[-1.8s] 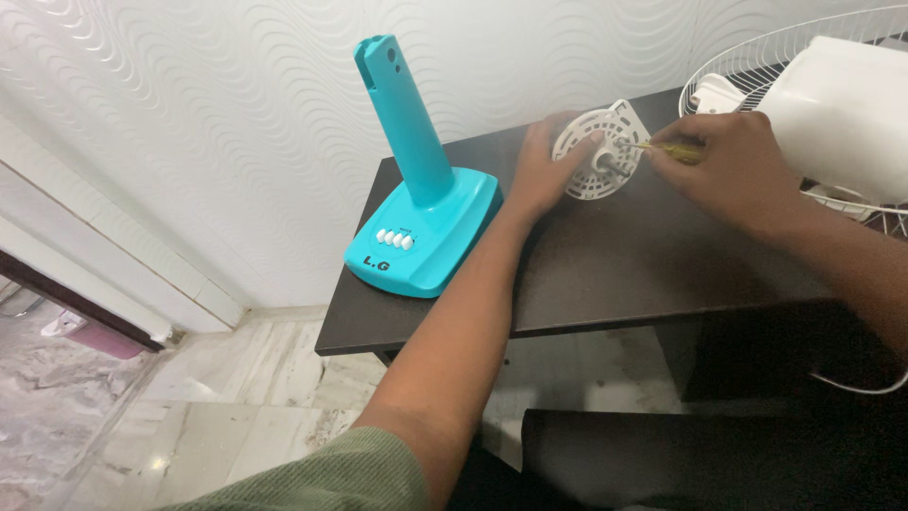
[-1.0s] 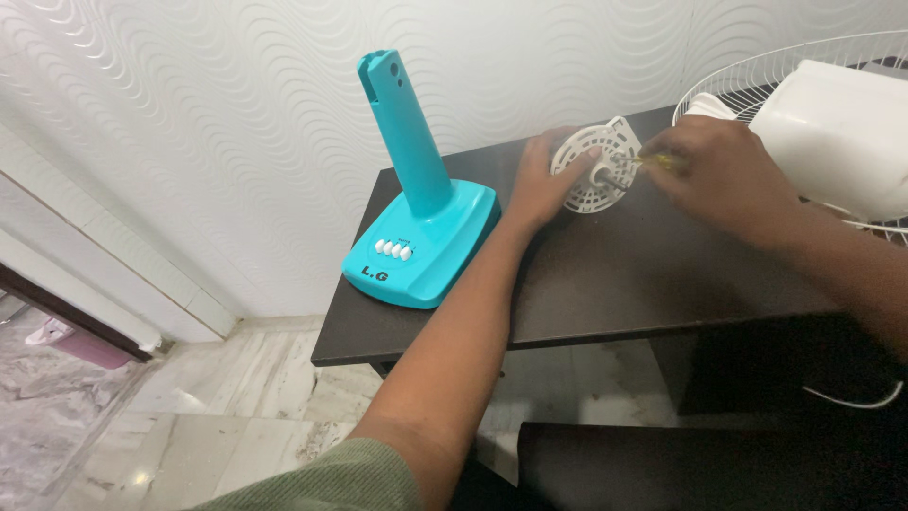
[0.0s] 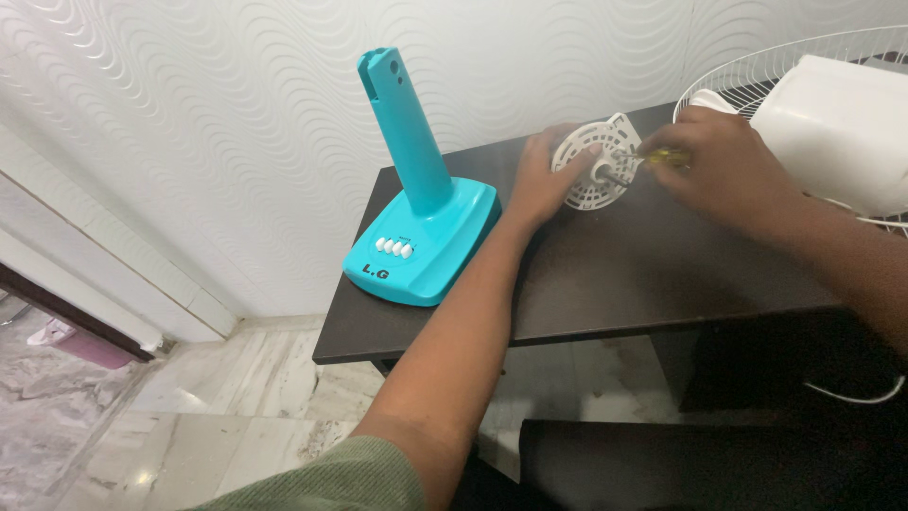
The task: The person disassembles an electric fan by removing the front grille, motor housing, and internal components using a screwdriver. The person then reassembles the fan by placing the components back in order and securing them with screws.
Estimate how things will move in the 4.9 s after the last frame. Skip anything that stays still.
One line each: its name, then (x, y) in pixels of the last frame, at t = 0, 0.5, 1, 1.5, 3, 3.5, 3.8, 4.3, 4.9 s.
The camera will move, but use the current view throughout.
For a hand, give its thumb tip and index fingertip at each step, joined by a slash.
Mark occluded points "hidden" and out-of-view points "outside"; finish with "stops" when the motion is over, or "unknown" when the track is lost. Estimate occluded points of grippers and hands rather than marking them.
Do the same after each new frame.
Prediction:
yellow-handled screwdriver: (655, 158) (653, 155) (654, 155) (659, 158) (635, 198) stops
left hand: (595, 152)/(579, 129) (594, 151)/(580, 130) (594, 153)/(577, 129) (596, 156)/(576, 127) (582, 139)/(582, 129) (596, 148)/(568, 141) stops
right hand: (650, 168)/(648, 151) (647, 165)/(653, 147) (647, 164)/(655, 149) (649, 164)/(658, 150) (623, 207)/(620, 196) (631, 199)/(628, 186) (626, 200)/(628, 192) (628, 206)/(646, 213) (630, 209)/(640, 198)

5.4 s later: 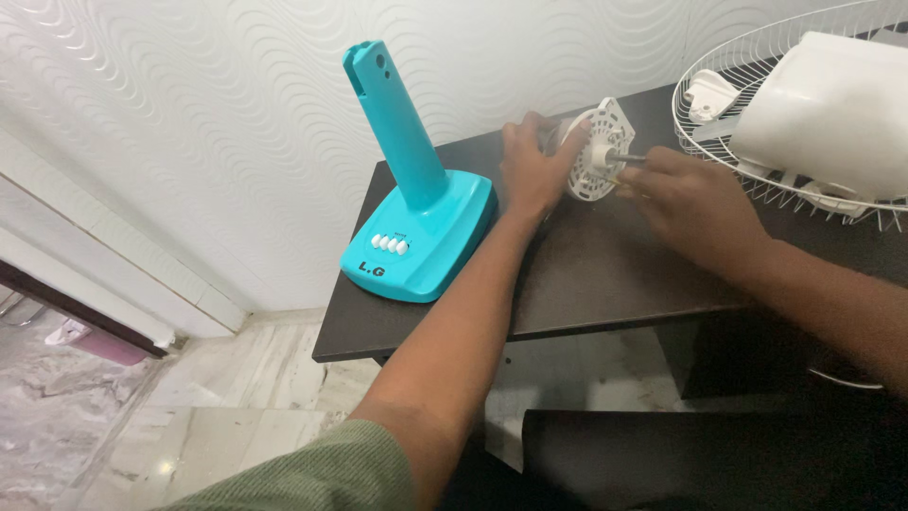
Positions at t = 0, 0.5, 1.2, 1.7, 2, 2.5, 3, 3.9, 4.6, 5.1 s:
left hand: (587, 130)/(555, 133) (585, 130)/(552, 130) (587, 131)/(554, 130) (588, 129)/(555, 127) (589, 131)/(556, 127) (589, 130)/(559, 128) (588, 132)/(560, 129) (599, 137)/(575, 142) (591, 135)/(563, 156) (590, 134)/(564, 160)

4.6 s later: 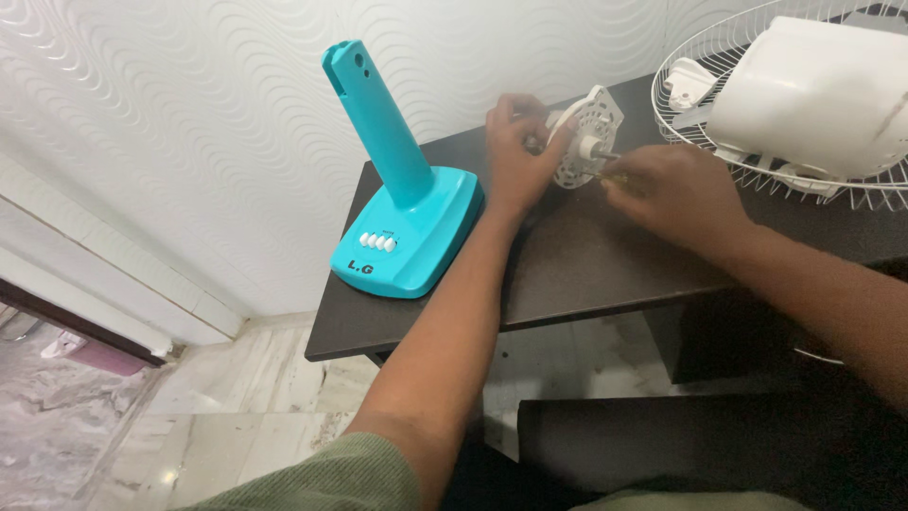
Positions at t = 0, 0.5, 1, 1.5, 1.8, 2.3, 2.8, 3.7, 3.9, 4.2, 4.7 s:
yellow-handled screwdriver: (614, 177) (614, 179) (613, 178) (609, 177) (616, 180) (610, 177) (622, 174) (670, 158) (666, 161) (656, 124) (621, 134)
round white slotted motor cover: (585, 139) (582, 139) (581, 140) (583, 140) (582, 139) (585, 138) (595, 139) (583, 150) (585, 152) (583, 152) (571, 160)
left hand: (572, 128)/(545, 149) (571, 127)/(547, 154) (570, 129)/(548, 156) (573, 129)/(552, 156) (573, 128)/(552, 156) (575, 128)/(556, 151) (582, 160)/(556, 162) (555, 168)/(538, 166) (557, 165)/(539, 170) (562, 168)/(543, 173) (540, 163)/(536, 177)
right hand: (607, 190)/(611, 173) (606, 187)/(610, 174) (606, 190)/(609, 175) (605, 188)/(617, 177) (605, 189)/(609, 174) (610, 188)/(621, 180) (613, 183)/(618, 175) (654, 155)/(650, 141) (653, 154)/(653, 139) (660, 140)/(653, 129) (603, 153)/(605, 151)

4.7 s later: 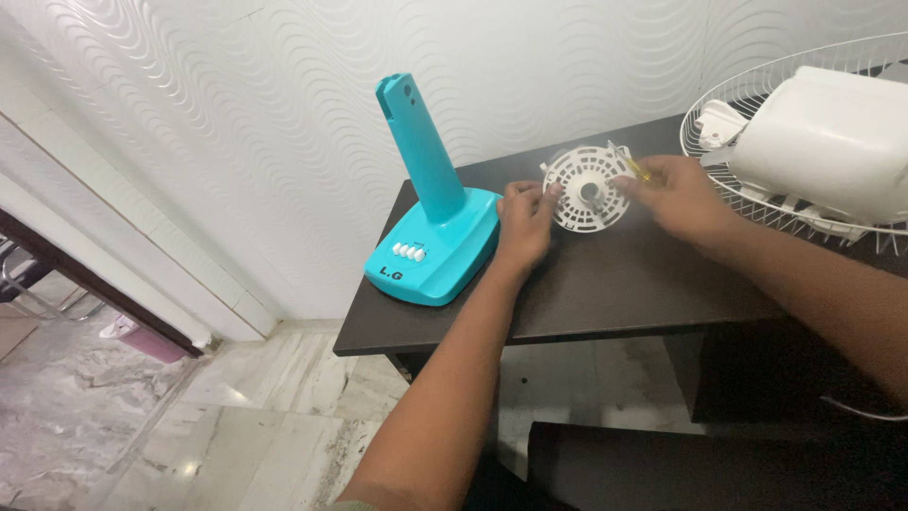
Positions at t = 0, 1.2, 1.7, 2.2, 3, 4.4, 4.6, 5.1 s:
yellow-handled screwdriver: (636, 166) (669, 168) (656, 192) (667, 198) (675, 189) (734, 189) (771, 139) (713, 83)
round white slotted motor cover: (587, 187) (593, 198) (589, 196) (604, 202) (613, 195) (654, 204) (685, 151) (652, 135)
metal fan motor with shaft: (565, 175) (570, 186) (569, 189) (593, 176) (593, 176) (598, 179) (599, 188) (593, 185)
left hand: (558, 189)/(555, 202) (562, 191)/(561, 215) (550, 185)/(549, 189) (548, 175)/(568, 194) (620, 230)/(564, 152) (583, 191)/(565, 142) (608, 201)/(597, 161) (587, 160)/(573, 146)
right hand: (617, 182)/(621, 182) (674, 212)/(653, 201) (611, 216)/(633, 193) (622, 219)/(623, 203) (638, 206)/(634, 191) (684, 212)/(678, 200) (714, 156)/(717, 144) (708, 140)/(704, 130)

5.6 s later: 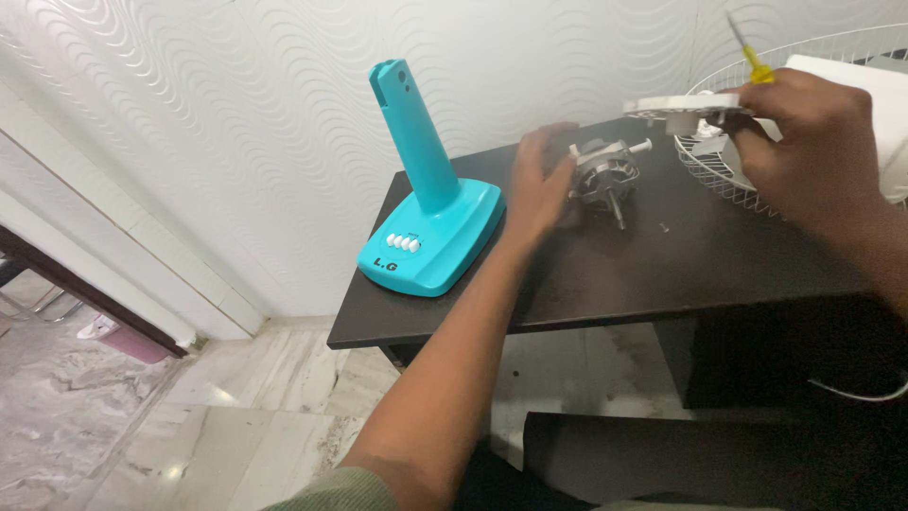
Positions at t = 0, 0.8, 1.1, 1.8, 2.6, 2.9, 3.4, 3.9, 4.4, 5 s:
yellow-handled screwdriver: (752, 60) (797, 124) (787, 120) (765, 57) (720, 92) (720, 92) (727, 107) (714, 100) (715, 81) (729, 60)
round white slotted motor cover: (684, 108) (705, 115) (703, 108) (691, 102) (668, 152) (665, 150) (662, 149) (667, 157) (663, 155) (631, 151)
left hand: (574, 151)/(572, 118) (679, 251)/(714, 206) (677, 247)/(708, 204) (617, 148)/(681, 133) (634, 141)/(681, 112) (631, 141)/(679, 110) (632, 136)/(674, 108) (629, 141)/(683, 113) (580, 146)/(670, 113) (559, 134)/(635, 91)
right hand: (738, 117)/(735, 103) (734, 128)/(751, 125) (731, 123)/(730, 115) (729, 123)/(737, 101) (713, 173)/(706, 143) (707, 169)/(699, 133) (707, 175)/(700, 125) (724, 181)/(699, 130) (693, 191)/(697, 130) (736, 44)/(720, 46)

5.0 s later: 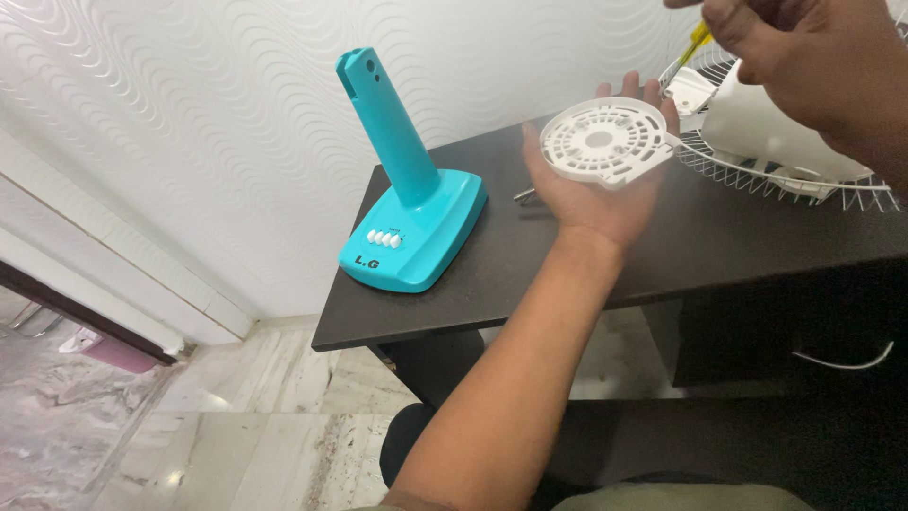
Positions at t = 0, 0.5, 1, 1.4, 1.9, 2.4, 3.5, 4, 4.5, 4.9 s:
yellow-handled screwdriver: (695, 43) (658, 40) (658, 40) (655, 49) (645, 59) (633, 71) (651, 56) (731, 22) (766, 21) (672, 63)
round white slotted motor cover: (604, 141) (605, 141) (607, 141) (608, 134) (605, 134) (602, 128) (611, 139) (609, 126) (642, 31) (655, 109)
left hand: (530, 127)/(604, 79) (534, 131)/(607, 82) (535, 129)/(611, 81) (537, 125)/(611, 77) (531, 125)/(610, 79) (532, 116)/(612, 65) (543, 121)/(618, 77) (525, 124)/(611, 73) (531, 138)/(593, 117) (561, 140)/(550, 152)
right hand: (702, 26)/(686, 28) (649, 48)/(646, 49) (648, 46)/(647, 50) (654, 26)/(655, 38) (626, 63)/(631, 70) (619, 94)/(621, 92) (631, 67)/(632, 95) (687, 35)/(680, 48) (682, 59)/(690, 43) (674, 88)/(698, 55)

